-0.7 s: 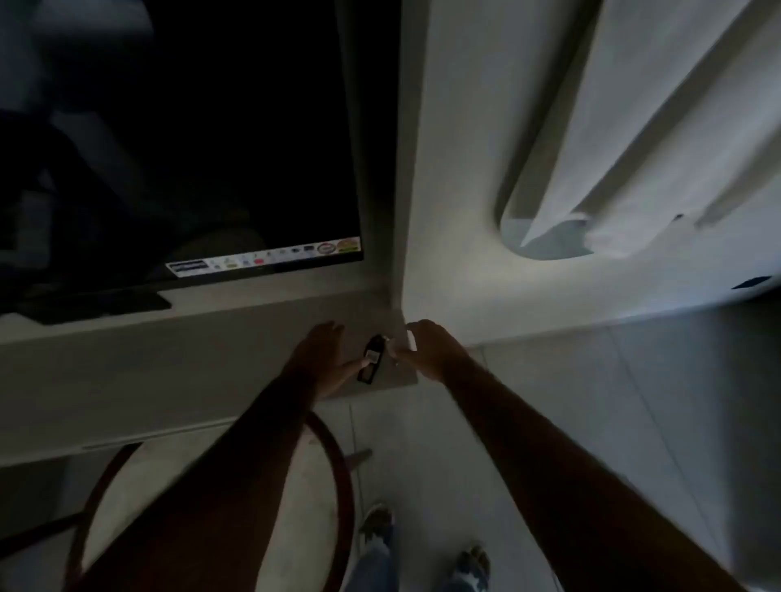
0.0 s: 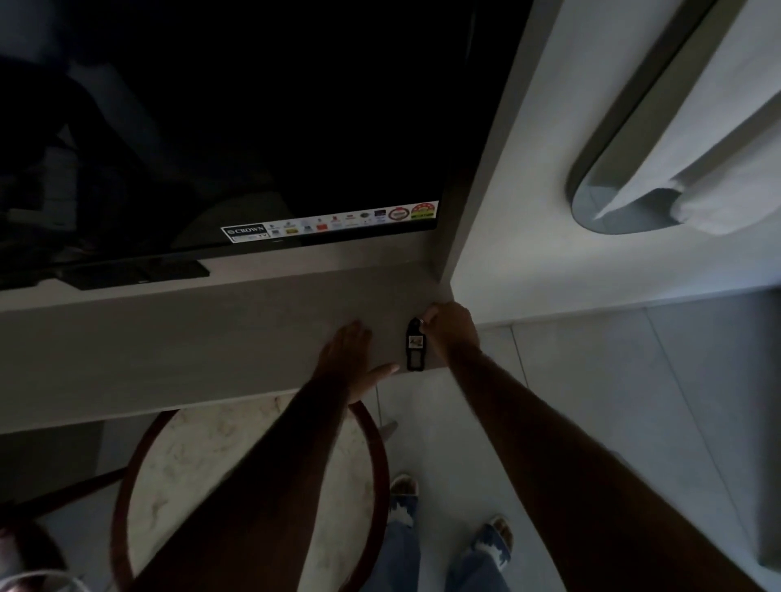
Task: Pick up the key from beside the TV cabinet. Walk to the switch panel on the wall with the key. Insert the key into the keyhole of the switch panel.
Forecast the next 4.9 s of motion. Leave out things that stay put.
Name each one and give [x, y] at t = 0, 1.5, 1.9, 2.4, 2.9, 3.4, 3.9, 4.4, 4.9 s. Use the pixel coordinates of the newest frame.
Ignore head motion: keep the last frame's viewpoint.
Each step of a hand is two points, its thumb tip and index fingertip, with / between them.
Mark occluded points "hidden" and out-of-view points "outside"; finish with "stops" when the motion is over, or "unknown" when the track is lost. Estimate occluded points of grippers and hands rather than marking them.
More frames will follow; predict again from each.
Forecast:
key with black tag: [416, 341] outside outside hidden hidden hidden hidden hidden outside
left hand: [396, 363]/[366, 327] outside outside outside outside unknown
right hand: [422, 327]/[425, 326] outside outside unknown

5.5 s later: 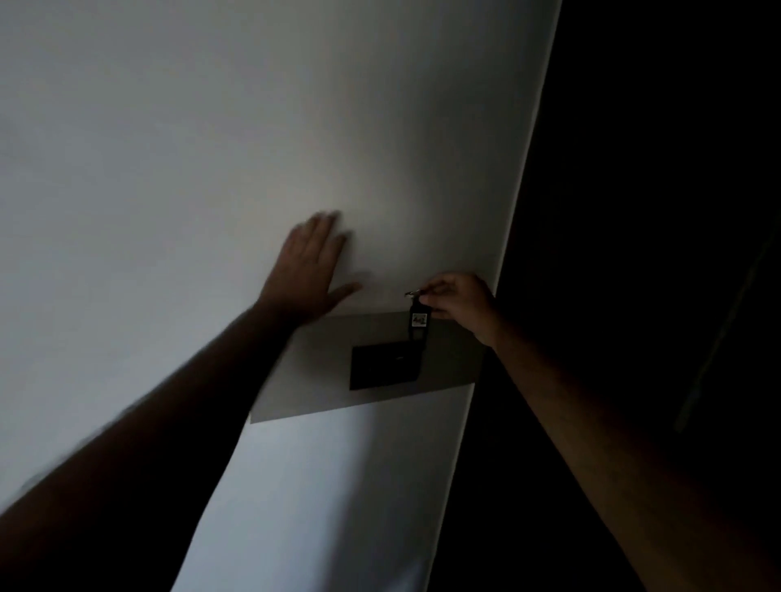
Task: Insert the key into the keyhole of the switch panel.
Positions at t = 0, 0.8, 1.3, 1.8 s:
key with black tag: [420, 319] [409, 332] [406, 345] [403, 348]
right hand: [424, 303]/[423, 294] [409, 320]/[410, 312] [409, 335]/[408, 327] [410, 339]/[407, 331]

